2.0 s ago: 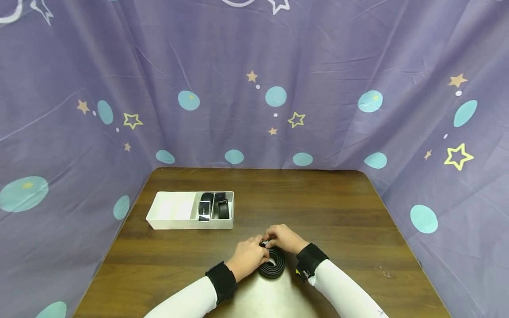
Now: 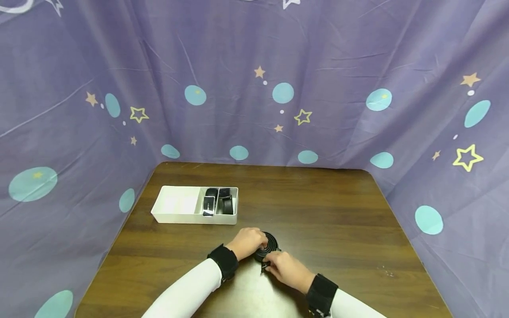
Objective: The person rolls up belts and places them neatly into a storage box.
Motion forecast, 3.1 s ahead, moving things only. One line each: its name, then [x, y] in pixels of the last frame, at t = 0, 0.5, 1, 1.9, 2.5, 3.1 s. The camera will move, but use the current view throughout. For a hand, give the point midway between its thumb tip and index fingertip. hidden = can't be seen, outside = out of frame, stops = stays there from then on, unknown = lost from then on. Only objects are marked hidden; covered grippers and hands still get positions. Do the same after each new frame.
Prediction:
left hand: [268, 249] [270, 245] [270, 253] [270, 258] [272, 263] unknown
right hand: [270, 269] [266, 262] [270, 260] [294, 237] [304, 235] unknown

